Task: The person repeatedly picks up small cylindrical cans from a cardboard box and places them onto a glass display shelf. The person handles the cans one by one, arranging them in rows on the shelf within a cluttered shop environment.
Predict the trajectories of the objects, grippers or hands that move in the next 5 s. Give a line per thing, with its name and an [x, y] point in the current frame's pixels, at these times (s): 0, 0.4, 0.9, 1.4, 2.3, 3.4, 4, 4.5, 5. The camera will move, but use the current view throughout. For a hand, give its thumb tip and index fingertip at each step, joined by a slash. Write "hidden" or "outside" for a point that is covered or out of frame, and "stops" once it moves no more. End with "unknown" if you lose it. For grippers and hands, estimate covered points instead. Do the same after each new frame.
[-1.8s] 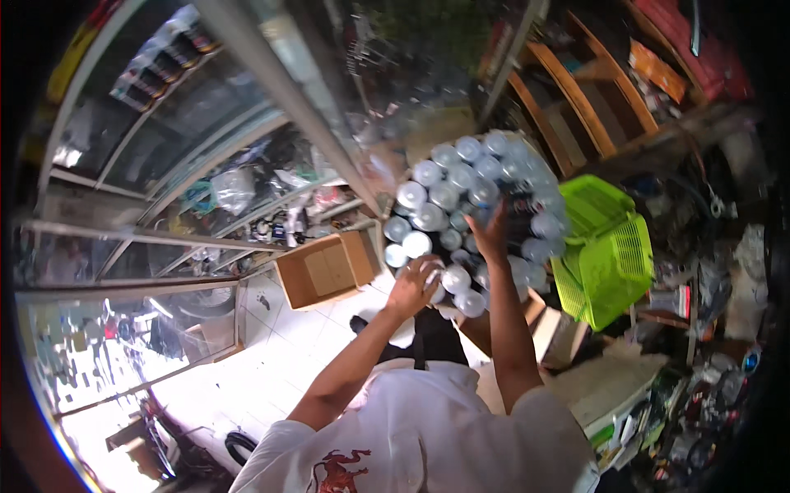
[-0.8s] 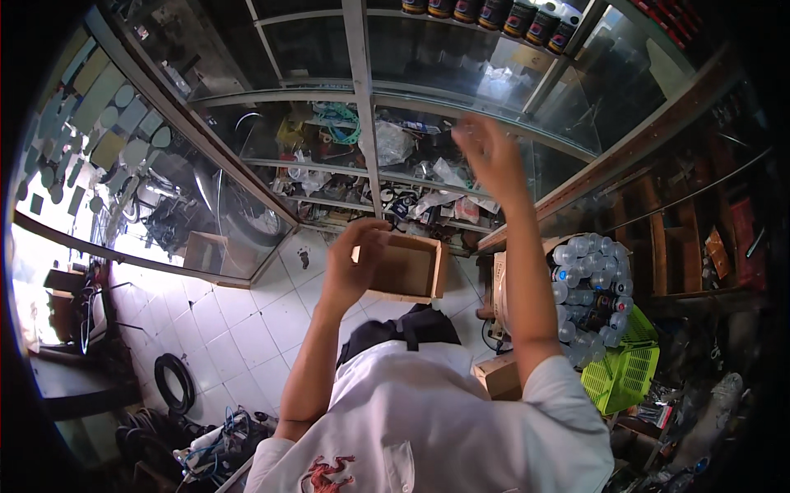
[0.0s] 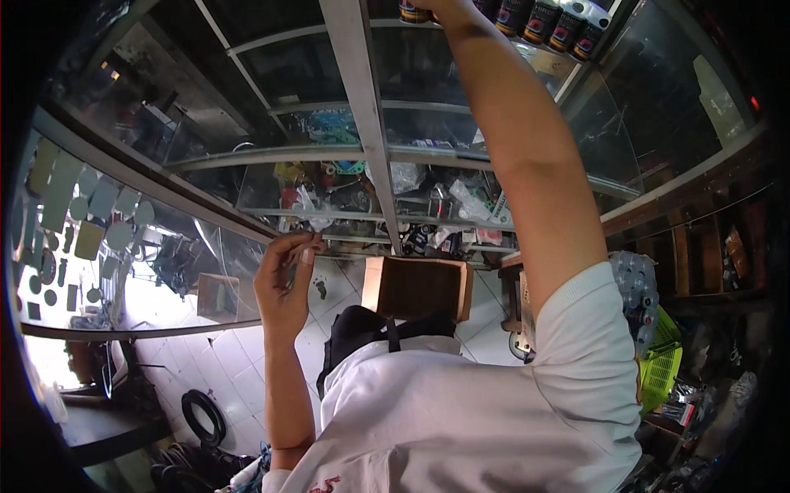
black spray can with clear cap: [415, 11] [403, 12] [376, 16] [245, 127] [317, 339] [511, 391] [596, 384] [619, 344] [616, 303]
black spray can with clear cap: hidden hidden hidden [440, 11] [497, 91] [605, 412] [634, 302] [665, 313] [665, 313]
left hand: [309, 251]/[306, 236] [297, 194]/[295, 181] [380, 60]/[350, 24] [265, 135]/[248, 126] [330, 352]/[286, 323] [513, 409]/[504, 374] [596, 399]/[592, 368] [616, 363]/[617, 330] [606, 353]/[610, 329]
right hand: outside outside [367, 15]/outside outside [481, 115]/[508, 82] [597, 415]/[617, 407] [624, 302]/[641, 292] [634, 365]/[651, 328] [608, 313]/[624, 294]

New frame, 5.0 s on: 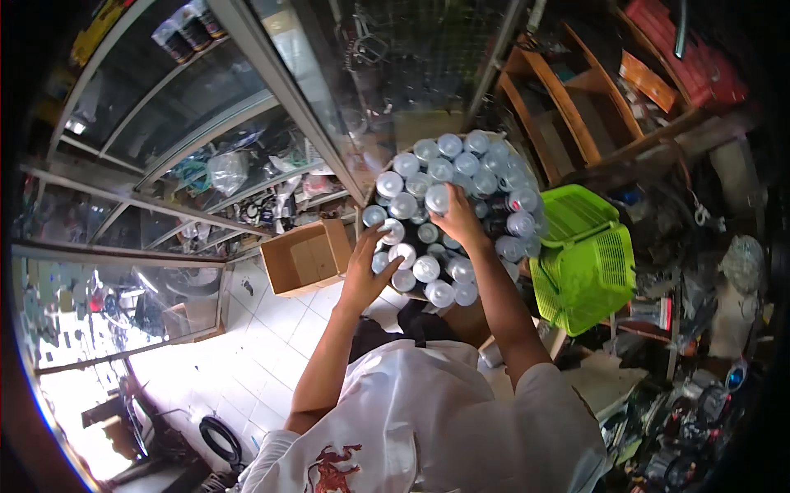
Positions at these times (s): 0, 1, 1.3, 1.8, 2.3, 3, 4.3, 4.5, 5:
black spray can with clear cap: [173, 42] hidden hidden [194, 52] [121, 201] [194, 262] [371, 258] [395, 233] [413, 226]
black spray can with clear cap: [191, 30] [191, 30] [191, 30] [191, 30] [209, 33] [161, 102] [499, 203] [501, 208] [506, 212]
left hand: [401, 262]/[387, 232] [180, 84]/[159, 66] [181, 36]/[162, 19] [172, 32]/[147, 33] [128, 214]/[100, 205] [190, 279]/[163, 266] [376, 278]/[337, 244] [410, 248]/[385, 214] [419, 241]/[421, 209]
right hand: [433, 214]/[446, 184] [393, 236]/[403, 221] [315, 230]/[318, 214] [180, 120]/[182, 103] [184, 26]/[183, 6] [171, 118]/[171, 81] [487, 209]/[508, 192] [488, 208]/[514, 193] [487, 255]/[512, 241]

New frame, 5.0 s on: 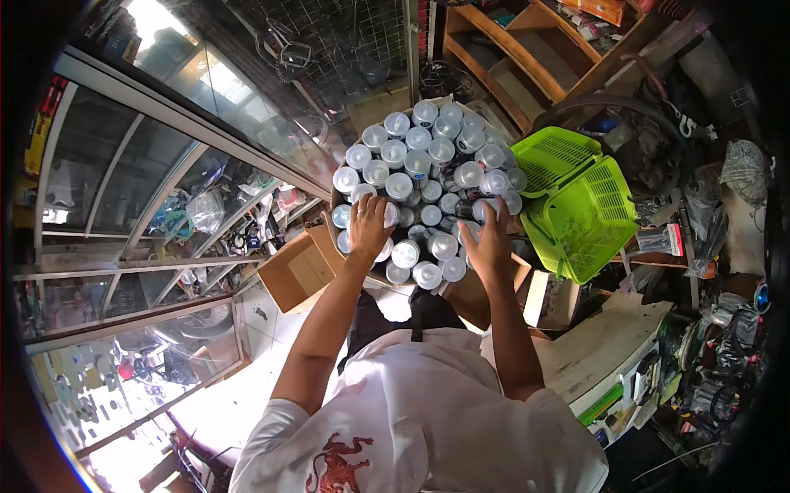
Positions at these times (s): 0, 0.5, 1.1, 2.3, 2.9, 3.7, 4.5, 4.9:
black spray can with clear cap: [139, 87] [139, 87] hidden [135, 150] [381, 219] [442, 176] hidden hidden
black spray can with clear cap: [151, 63] [151, 63] [151, 63] [151, 63] [151, 63] hidden hidden [183, 62]
left hand: [394, 228]/[386, 196] [395, 227]/[377, 200] [190, 270]/[178, 256] [155, 263]/[141, 248] [340, 247]/[331, 219] [338, 257]/[327, 241] [232, 287]/[216, 273] [208, 316]/[199, 306]
right hand: [462, 225]/[485, 203] [425, 244]/[438, 219] [152, 183]/[158, 159] [136, 168]/[132, 130] [369, 236]/[402, 193] [432, 191]/[448, 164] [166, 172]/[175, 150] [156, 60]/[159, 35]

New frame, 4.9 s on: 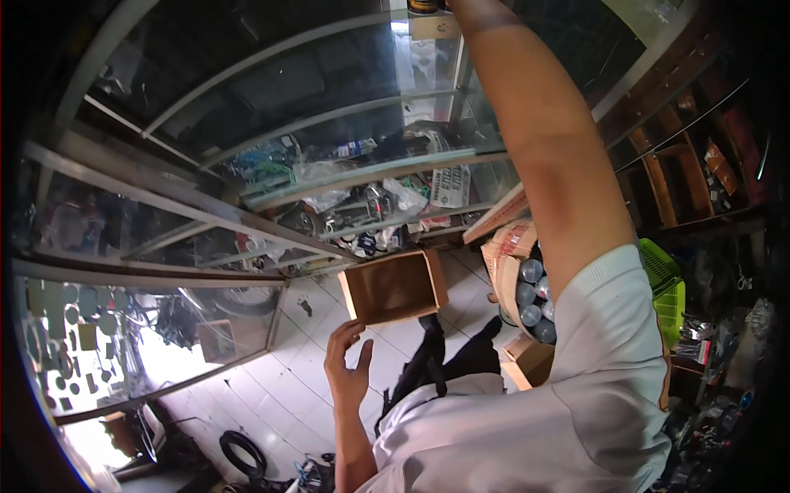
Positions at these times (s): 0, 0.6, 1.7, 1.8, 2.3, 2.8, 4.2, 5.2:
black spray can with clear cap: [425, 6] [402, 13] [622, 293] [615, 291] [602, 290] hidden hidden hidden
black spray can with clear cap: outside outside outside outside outside hidden [566, 250] [605, 283]
left hand: [369, 341]/[361, 326] [369, 294]/[348, 264] [584, 342]/[593, 325] [584, 342]/[593, 324] [576, 344]/[584, 323] [512, 322]/[510, 295] [476, 283]/[455, 241] [578, 341]/[583, 324]
right hand: outside [399, 35]/outside [599, 290]/[620, 278] [590, 291]/[611, 278] [584, 290]/[611, 275] [528, 228]/[528, 210] [552, 285]/[603, 225] [600, 290]/[620, 273]

